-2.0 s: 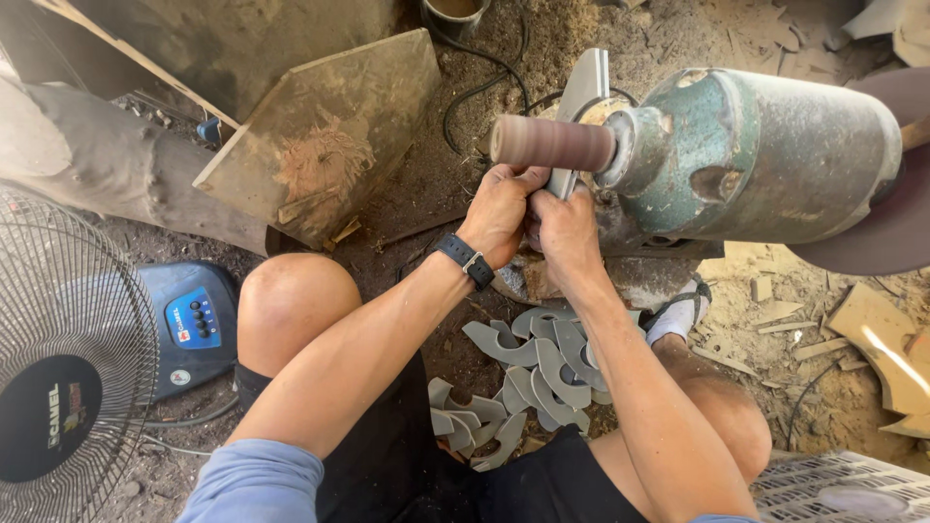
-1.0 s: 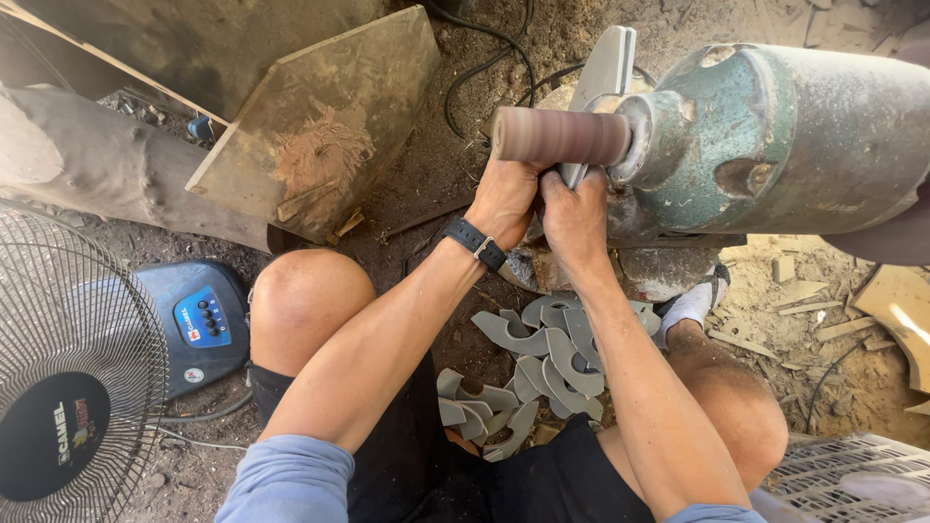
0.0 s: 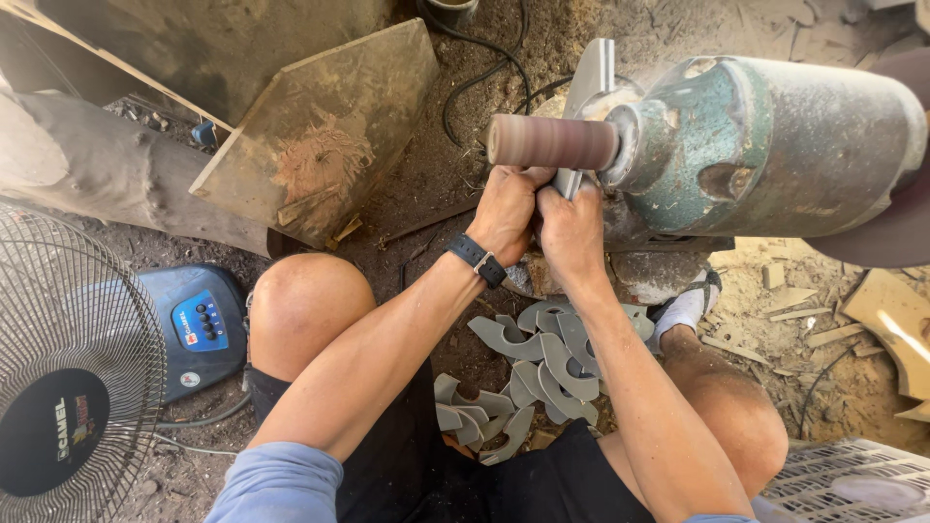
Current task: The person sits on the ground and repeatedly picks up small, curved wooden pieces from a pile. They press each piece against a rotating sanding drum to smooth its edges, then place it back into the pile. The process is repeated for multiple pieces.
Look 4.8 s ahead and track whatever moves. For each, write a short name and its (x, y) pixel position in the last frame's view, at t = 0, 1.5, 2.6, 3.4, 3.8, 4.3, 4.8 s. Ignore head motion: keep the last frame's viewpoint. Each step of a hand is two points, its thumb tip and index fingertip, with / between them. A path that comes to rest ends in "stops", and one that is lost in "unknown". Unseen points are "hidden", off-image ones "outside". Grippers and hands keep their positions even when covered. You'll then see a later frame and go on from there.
stack of gray curved wooden pieces: (584, 113) (589, 114) (569, 174) (557, 196) (557, 212) (575, 180) (568, 186)
left hand: (552, 161)/(560, 164) (552, 170)/(558, 162) (551, 154)/(559, 140) (546, 166)/(563, 156) (542, 195)/(557, 180) (560, 169)/(566, 152) (558, 162)/(576, 166)
right hand: (549, 190)/(540, 187) (549, 193)/(542, 197) (557, 214)/(581, 217) (549, 228)/(576, 243) (553, 245)/(580, 258) (560, 214)/(579, 227) (554, 225)/(573, 228)

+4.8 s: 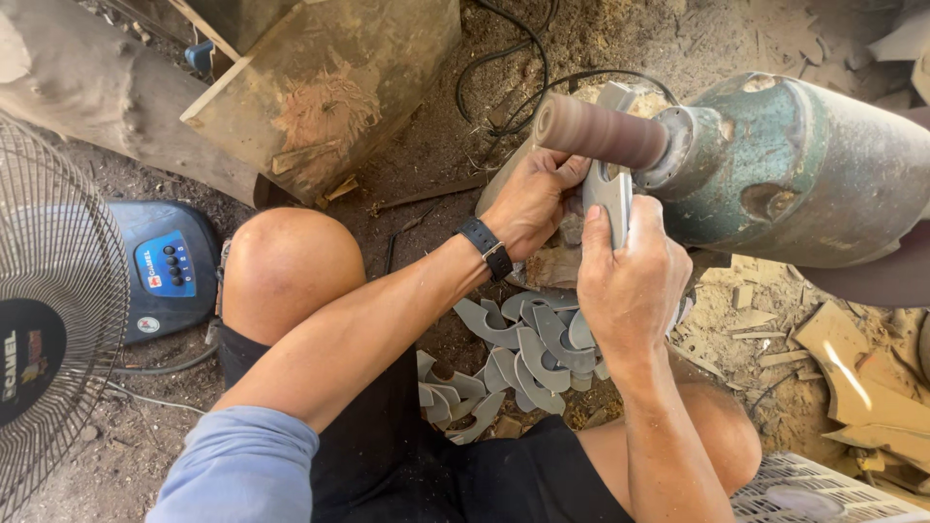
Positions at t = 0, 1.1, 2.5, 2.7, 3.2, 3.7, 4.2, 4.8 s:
stack of gray curved wooden pieces: (606, 174) (561, 222) (598, 145) (596, 149) (592, 167) (546, 301) (601, 313) (609, 311)
stack of gray curved wooden pieces with orange-striped edge: hidden hidden hidden hidden hidden hidden (434, 384) (496, 284)
left hand: (593, 150)/(610, 157) (525, 188)/(527, 186) (585, 111)/(587, 97) (581, 111)/(586, 95) (579, 131)/(585, 114) (466, 269)/(471, 264) (435, 347)/(434, 336) (497, 245)/(500, 207)
right hand: (595, 208)/(613, 214) (601, 253)/(601, 232) (571, 158)/(568, 175) (573, 162)/(569, 174) (569, 172)/(574, 190) (550, 327)/(564, 330) (585, 348)/(621, 329) (495, 305)/(491, 288)

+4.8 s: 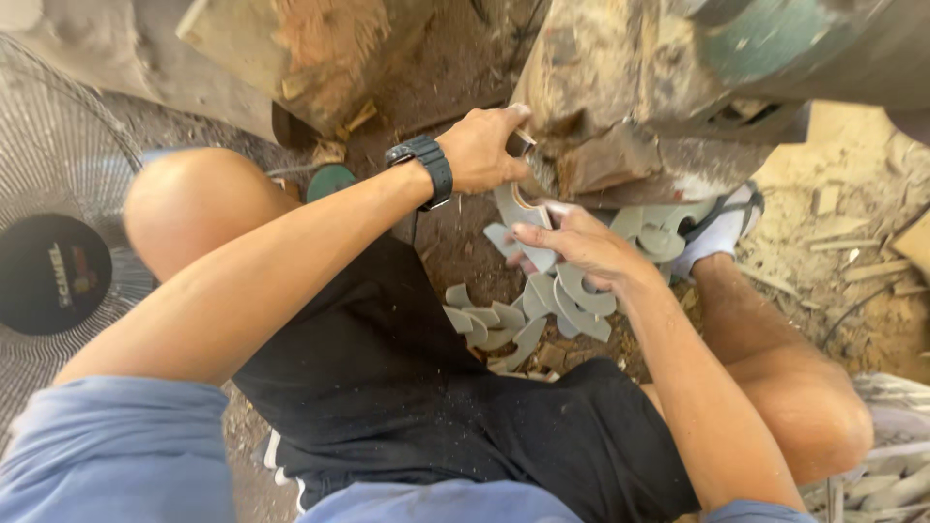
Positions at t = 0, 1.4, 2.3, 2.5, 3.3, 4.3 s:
stack of gray curved wooden pieces with orange-striped edge: (520, 211) outside outside outside outside outside
left hand: (519, 166)/(519, 123) outside (601, 1)/(615, 12) (600, 7)/(620, 4) (605, 6)/(617, 15) (605, 21)/(627, 3)
right hand: (518, 232)/(516, 216) (590, 24)/(582, 40) (591, 43)/(591, 57) (588, 48)/(593, 60) (596, 38)/(585, 47) (595, 65)/(602, 76)

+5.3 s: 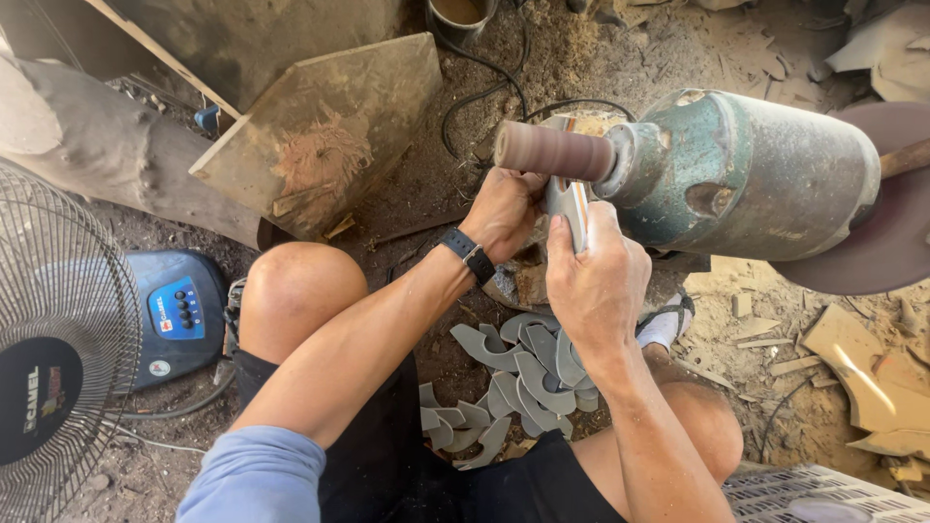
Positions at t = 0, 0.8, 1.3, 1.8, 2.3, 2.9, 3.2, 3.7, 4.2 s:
stack of gray curved wooden pieces with orange-striped edge: (567, 192) (558, 220) (567, 203) (563, 211) (563, 216) (572, 188) (566, 213) (523, 258) (538, 232)
left hand: (546, 165)/(557, 157) (543, 197)/(561, 188) (547, 183)/(560, 171) (546, 188)/(561, 179) (543, 199)/(559, 190) (559, 175)/(564, 163) (549, 193)/(568, 185) (525, 223)/(530, 209) (495, 226)/(500, 211)
right hand: (557, 216)/(575, 227) (553, 248)/(571, 252) (559, 225)/(574, 225) (556, 237)/(575, 242) (555, 240)/(572, 248) (554, 224)/(569, 227) (553, 238)/(572, 246) (573, 262)/(575, 270) (592, 263)/(592, 251)

